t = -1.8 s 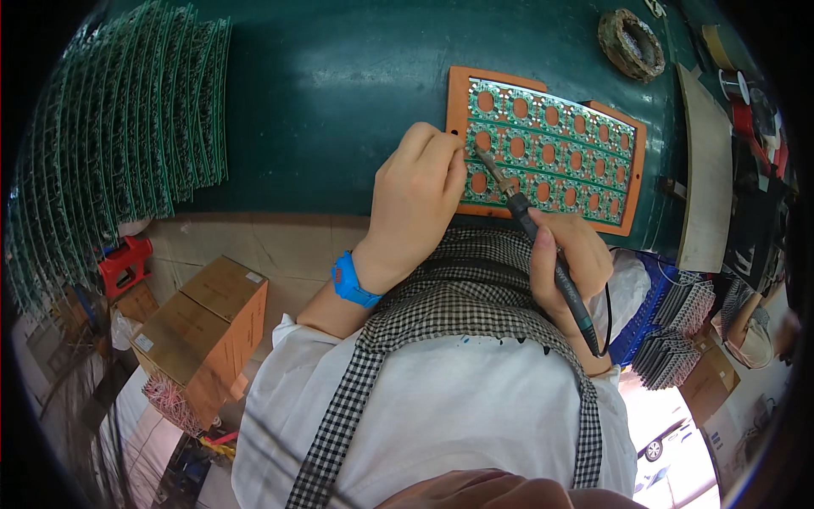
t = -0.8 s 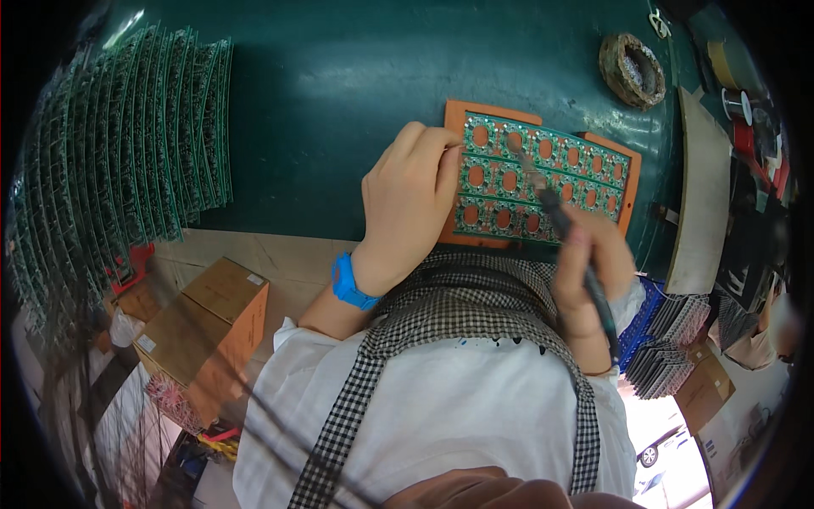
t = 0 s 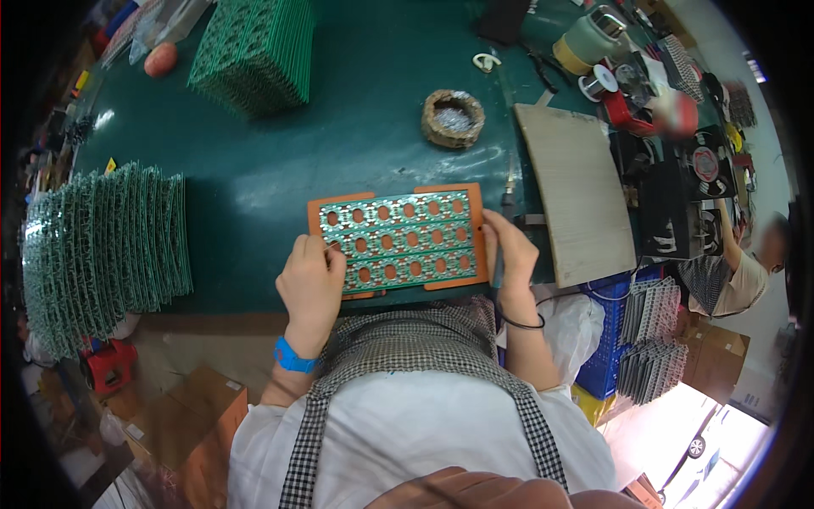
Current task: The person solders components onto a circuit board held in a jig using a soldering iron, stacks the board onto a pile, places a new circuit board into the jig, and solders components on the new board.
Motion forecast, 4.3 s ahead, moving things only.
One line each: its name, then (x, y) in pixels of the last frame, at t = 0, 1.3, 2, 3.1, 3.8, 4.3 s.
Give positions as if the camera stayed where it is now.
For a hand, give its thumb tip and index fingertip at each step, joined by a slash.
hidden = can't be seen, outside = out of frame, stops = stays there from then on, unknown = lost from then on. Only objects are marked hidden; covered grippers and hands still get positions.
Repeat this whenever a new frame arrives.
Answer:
soldering iron: (501, 242) (618, 251) (349, 25) (491, 250) (491, 208) (481, 188)
green circuit board panel: (399, 241) (31, 298) hidden hidden hidden hidden
green circuit board panel: (239, 32) (239, 32) (238, 16) (385, 242) (397, 243) (396, 244)
left hand: (331, 248)/(323, 252) (40, 325)/(43, 332) (121, 404)/(122, 374) (325, 273)/(317, 263) (360, 286)/(365, 247) (347, 262)/(350, 231)
right hand: (484, 226)/(486, 211) (595, 197)/(584, 182) (290, 19)/outside (481, 282)/(472, 273) (481, 229)/(474, 216) (475, 212)/(467, 193)

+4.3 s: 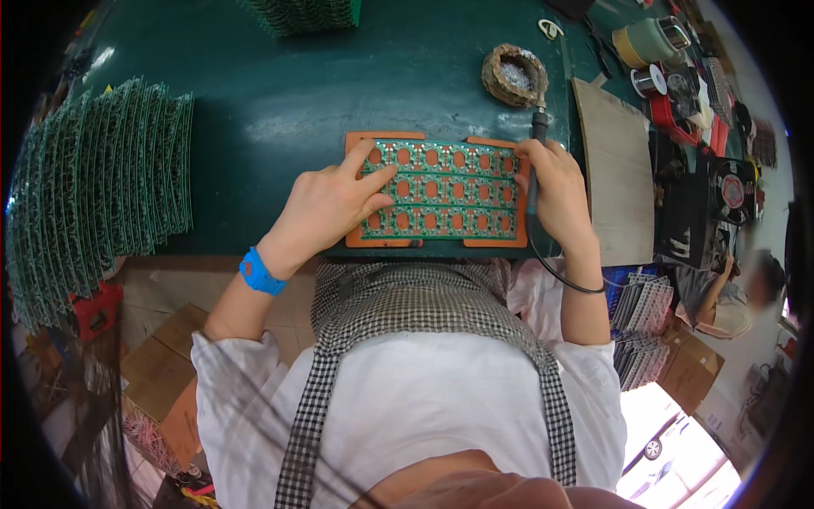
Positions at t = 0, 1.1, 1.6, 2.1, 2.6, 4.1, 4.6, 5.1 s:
soldering iron: (537, 150) (663, 260) (686, 285) (550, 167) (628, 227) (571, 229) (557, 221) (559, 226)
flat grey rectangular plate: (617, 174) (617, 161) (598, 156) (433, 189) (479, 205) (611, 169) stops
left hand: (382, 202)/(389, 169) (317, 205)/(322, 177) (297, 183)/(313, 156) (334, 162)/(313, 144) (361, 156)/(350, 135) (496, 166)/(496, 161) (492, 172)/(494, 164) (491, 183)/(497, 170)
right hand: (524, 173)/(522, 153) (639, 233)/(645, 258) (680, 270)/(684, 280) (538, 173)/(538, 168) (597, 223)/(610, 224) (569, 229)/(574, 218) (559, 216)/(557, 206) (556, 224)/(554, 216)

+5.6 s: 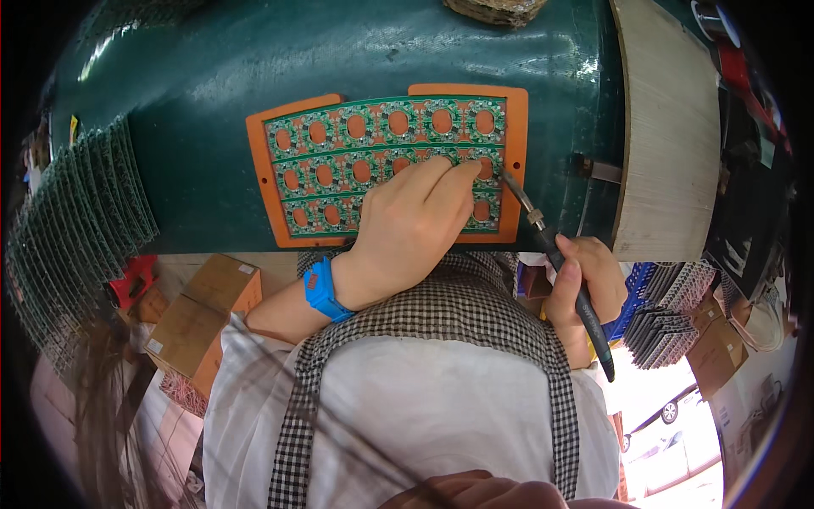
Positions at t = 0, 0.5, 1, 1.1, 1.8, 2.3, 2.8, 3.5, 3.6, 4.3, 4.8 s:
soldering iron: (558, 261) (560, 272) (541, 290) (545, 292) (528, 290) (555, 288) (573, 284) (591, 277) (603, 265) (591, 263) (566, 249)
left hand: (456, 185)/(472, 166) (455, 197)/(473, 181) (463, 229)/(479, 205) (462, 228)/(477, 203) (451, 221)/(456, 213) (320, 187)/(315, 187) unknown
right hand: (563, 253)/(563, 240) (565, 271)/(564, 259) (546, 286)/(548, 275) (549, 285)/(548, 274) (533, 282)/(536, 273) (556, 267)/(552, 257) (577, 261)/(577, 256) (582, 250)/(578, 242) (604, 238)/(606, 232) (577, 252)/(593, 239) (574, 245)/(573, 233)

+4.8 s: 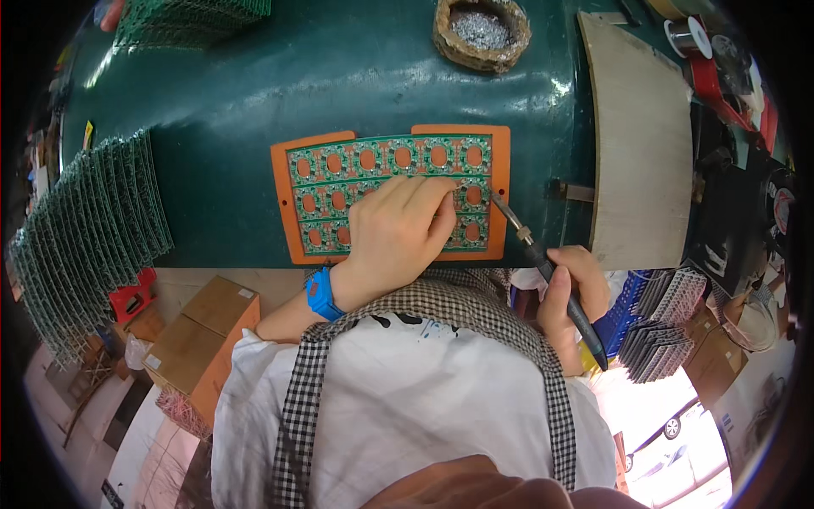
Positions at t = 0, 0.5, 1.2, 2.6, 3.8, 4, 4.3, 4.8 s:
soldering iron: (547, 267) (532, 279) (539, 271) (541, 244) (515, 301) (501, 302) (501, 315) (505, 301)
left hand: (443, 199)/(450, 190) (442, 220)/(446, 210) (438, 209)/(448, 196) (434, 188)/(436, 178) (428, 237)/(435, 221) (432, 246)/(439, 234) (421, 246)/(427, 236) (409, 236)/(410, 232)
right hand: (553, 263)/(552, 253) (539, 273)/(539, 264) (545, 267)/(543, 258) (554, 240)/(548, 233) (523, 291)/(520, 283) (511, 297)/(508, 290) (510, 309)/(508, 301) (515, 296)/(511, 290)

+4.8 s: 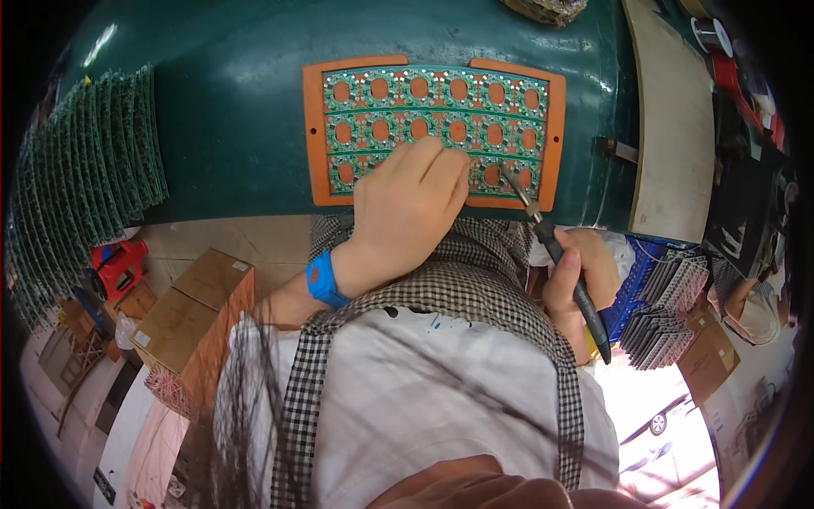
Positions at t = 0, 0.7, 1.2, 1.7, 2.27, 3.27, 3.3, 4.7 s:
soldering iron: (555, 251) (558, 190) (548, 180) (535, 213) (521, 254) (514, 222) (514, 220) (498, 212)
left hand: (453, 174)/(456, 167) (460, 119)/(459, 109) (456, 111)/(448, 102) (457, 146)/(449, 138) (452, 179)/(453, 172) (433, 158)/(434, 144) (433, 158)/(433, 144) (424, 143)/(415, 135)
right hand: (565, 245)/(561, 239) (564, 183)/(562, 175) (553, 171)/(553, 162) (545, 205)/(542, 198) (531, 244)/(528, 236) (523, 213)/(519, 207) (522, 213)/(518, 206) (508, 204)/(504, 197)

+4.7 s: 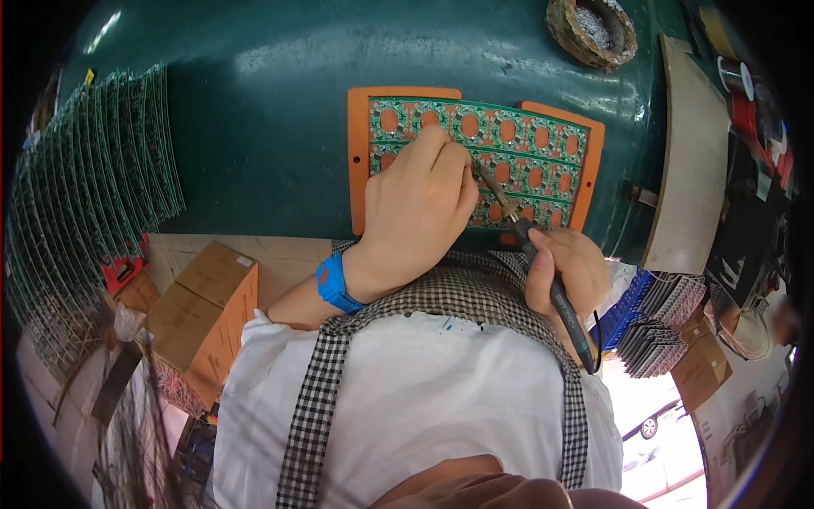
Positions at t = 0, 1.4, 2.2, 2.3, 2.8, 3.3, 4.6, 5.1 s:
soldering iron: (532, 251) (521, 284) (505, 288) (509, 290) (513, 254) (520, 220) (504, 276) (489, 297)
left hand: (464, 175)/(458, 168) (465, 206)/(457, 204) (437, 215)/(439, 206) (433, 212)/(436, 204) (443, 185)/(441, 176) (442, 145)/(440, 133) (429, 194)/(421, 190) (414, 212)/(405, 208)
right hand: (542, 244)/(538, 237) (527, 276)/(528, 271) (511, 280)/(513, 275) (517, 280)/(518, 273) (521, 249)/(518, 240) (528, 210)/(527, 201) (512, 267)/(511, 261) (497, 285)/(496, 279)

